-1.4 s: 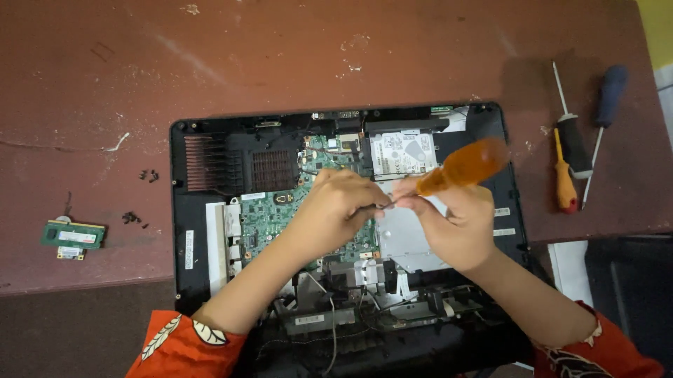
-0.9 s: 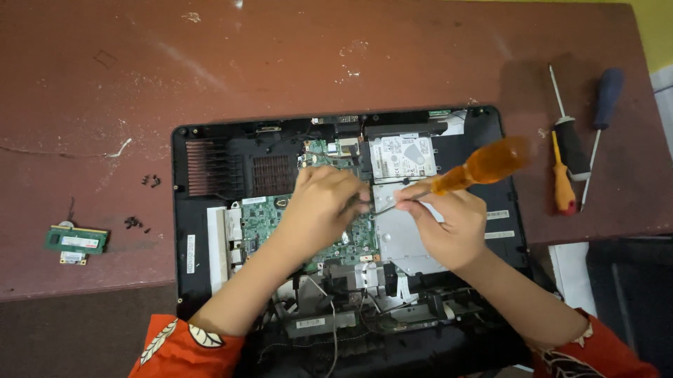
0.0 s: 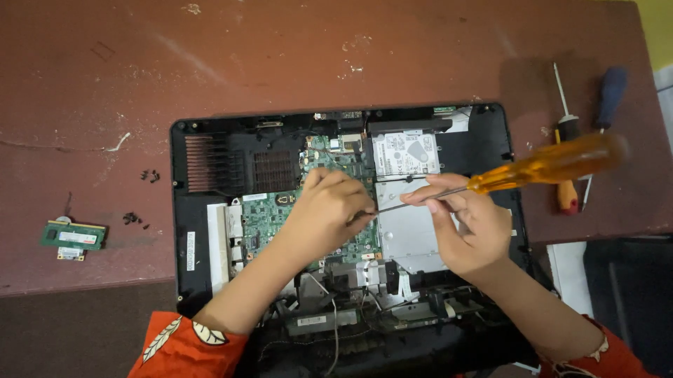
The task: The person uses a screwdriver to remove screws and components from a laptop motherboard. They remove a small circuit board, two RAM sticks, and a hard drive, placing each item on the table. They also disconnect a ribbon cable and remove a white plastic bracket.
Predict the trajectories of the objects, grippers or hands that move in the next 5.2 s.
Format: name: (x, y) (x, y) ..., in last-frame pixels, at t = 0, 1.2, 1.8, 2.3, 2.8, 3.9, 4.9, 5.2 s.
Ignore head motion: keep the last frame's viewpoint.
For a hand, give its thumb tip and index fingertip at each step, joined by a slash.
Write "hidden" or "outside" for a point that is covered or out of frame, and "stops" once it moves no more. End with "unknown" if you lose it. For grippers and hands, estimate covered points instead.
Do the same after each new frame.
long screwdriver with translucent orange handle: (484, 184) (513, 143) (504, 149) (522, 140) (498, 145) (528, 119) (517, 123) (515, 127)
small black screw: (374, 213) hidden (144, 259) (152, 251) (160, 243) hidden hidden hidden
left hand: (367, 218)/(366, 212) (25, 241)/(24, 235) (130, 273)/(140, 257) (118, 287)/(115, 265) (194, 302)/(181, 272) (321, 227)/(351, 196) outside/(423, 370) outside
right hand: (441, 200)/(439, 179) (502, 175)/(488, 147) (512, 144)/(503, 146) (522, 151)/(512, 130) (473, 152)/(481, 148) (510, 125)/(507, 123) (501, 127)/(500, 126) (501, 131)/(507, 126)

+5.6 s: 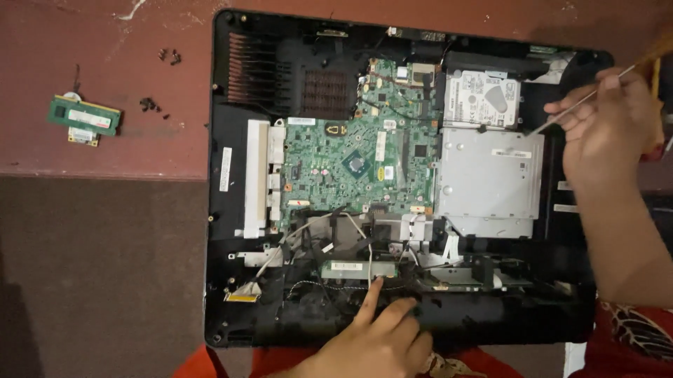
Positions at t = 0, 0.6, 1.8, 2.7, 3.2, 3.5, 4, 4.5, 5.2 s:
long screwdriver with translucent orange handle: (626, 72) outside (662, 177) outside (669, 131) outside outside (672, 57) outside
small black screw: hidden hidden (519, 109) (519, 109) (513, 117) (537, 101) hidden hidden hidden
left hand: (433, 371)/(426, 338) (432, 252)/(445, 225) (420, 246)/(461, 211) (443, 220)/(444, 218) (447, 225)/(446, 216) (469, 214)/(479, 194) outside outside outside
right hand: (612, 77)/(594, 80) (640, 116)/(623, 121) (613, 175)/(572, 159) (660, 93)/(629, 109) outside/(584, 119) (611, 93)/(622, 59) (569, 117)/(581, 119) (607, 74)/(624, 33) (657, 76)/(651, 29)

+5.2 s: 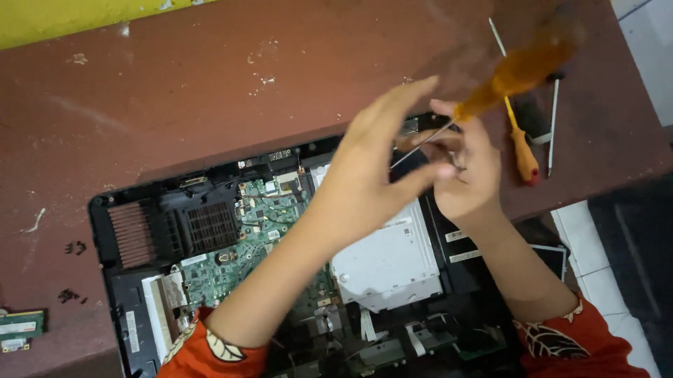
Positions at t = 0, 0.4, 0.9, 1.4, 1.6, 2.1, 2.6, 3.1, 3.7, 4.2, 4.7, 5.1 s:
long screwdriver with translucent orange handle: (468, 110) (479, 122) (482, 127) (481, 125) (543, 124) (494, 122) (491, 116) (484, 115) (476, 115) (515, 147) (501, 184) (502, 175)
small black screw: hidden hidden (393, 167) (399, 159) (402, 154) (269, 223) (166, 277) (60, 333) (67, 320) stops
left hand: (454, 174)/(433, 83) (405, 165)/(415, 151) (394, 162)/(396, 153) (388, 167)/(390, 159) (385, 151)/(385, 158) (96, 345)/(104, 333) (43, 365)/(58, 355) (65, 334)/(50, 341) (25, 343)/(20, 343) (144, 307)/(156, 297) (320, 280)/(331, 253) (321, 275)/(329, 252)
right hand: (433, 163)/(437, 109) (430, 140)/(426, 130) (416, 143)/(427, 131) (444, 139)/(420, 136) (476, 133)/(498, 89) (483, 126)/(492, 105) (491, 115)/(490, 108) unknown

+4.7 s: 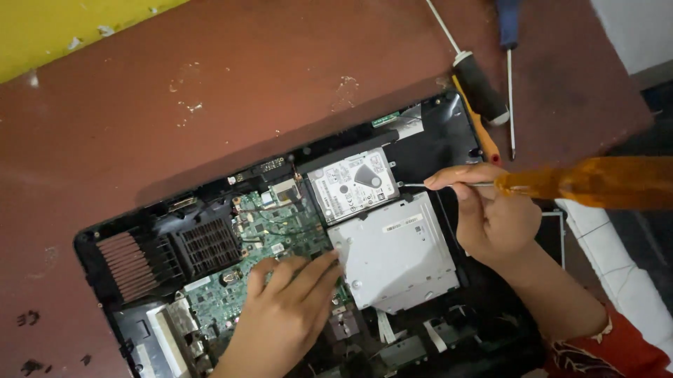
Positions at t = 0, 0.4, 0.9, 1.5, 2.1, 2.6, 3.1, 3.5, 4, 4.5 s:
long screwdriver with translucent orange handle: (520, 184) (521, 174) (496, 169) (481, 180) (464, 180) (461, 189) (479, 139) (438, 195) (473, 187) (466, 151)
left hand: (331, 296)/(339, 268) (332, 291)/(337, 266) (346, 244)/(353, 220) (524, 275)/(467, 81) (516, 217)/(469, 197) (500, 228)/(498, 179) (476, 215)/(509, 120) (547, 279)/(453, 222) (502, 236)/(536, 198) (471, 218)/(446, 121)
right hand: (461, 182)/(443, 177) (468, 175)/(444, 172) (440, 184)/(412, 187) (428, 189)/(438, 168) (430, 177)/(416, 184) (431, 187)/(441, 180) (453, 168)/(416, 170) (414, 208)/(408, 189) (416, 203)/(440, 207) (440, 175)/(423, 164)

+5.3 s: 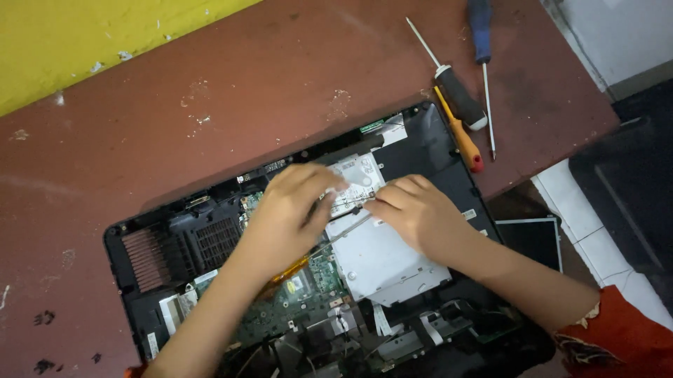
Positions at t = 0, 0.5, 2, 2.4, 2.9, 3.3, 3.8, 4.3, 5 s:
long screwdriver with translucent orange handle: (300, 265) (322, 233) (466, 115) (457, 148) (450, 155) (455, 130) (482, 123) (558, 152) (420, 135)
small black screw: hidden hidden (390, 183) hidden hidden hidden (398, 175) (395, 171) (84, 361)
left hand: (332, 197)/(347, 190) (322, 286)/(310, 216) (366, 182)/(378, 173) (406, 162)/(453, 135) (460, 197)/(434, 154) (379, 167)/(383, 158) (385, 186)/(388, 181) (387, 173)/(380, 168) outside
right hand: (379, 213)/(368, 210) (398, 165)/(401, 168) (403, 174)/(394, 176) (410, 186)/(420, 190) (410, 172)/(412, 178) (394, 175)/(392, 170) (400, 166)/(401, 166) (419, 164)/(416, 169) (417, 134)/(409, 140)

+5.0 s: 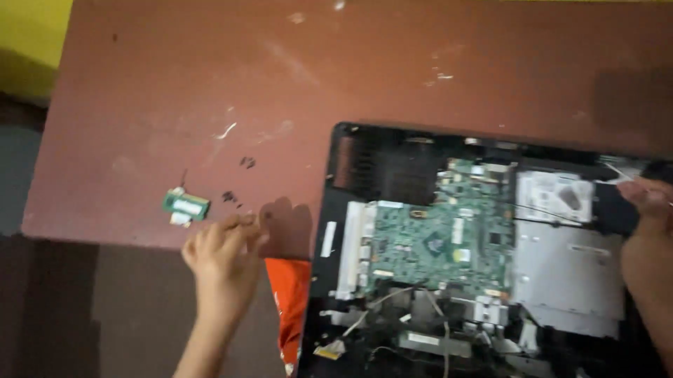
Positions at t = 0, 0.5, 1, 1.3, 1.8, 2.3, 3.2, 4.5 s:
long screwdriver with translucent orange handle: (652, 194) (663, 214) outside (621, 258) (653, 268) outside outside outside
open black computer chassis with green motherboard: (484, 265) (484, 265) (484, 265) (484, 265) (474, 261) (452, 263) (464, 266) (485, 276)
small black screw: (258, 218) (280, 221) stops
left hand: (259, 239)/(258, 233) (259, 220)/(253, 224) (271, 238)/(269, 218) (330, 272)/(315, 233) (329, 268)/(302, 223) (330, 259)/(303, 226) (323, 272)/(301, 239) (371, 337)/(377, 332)

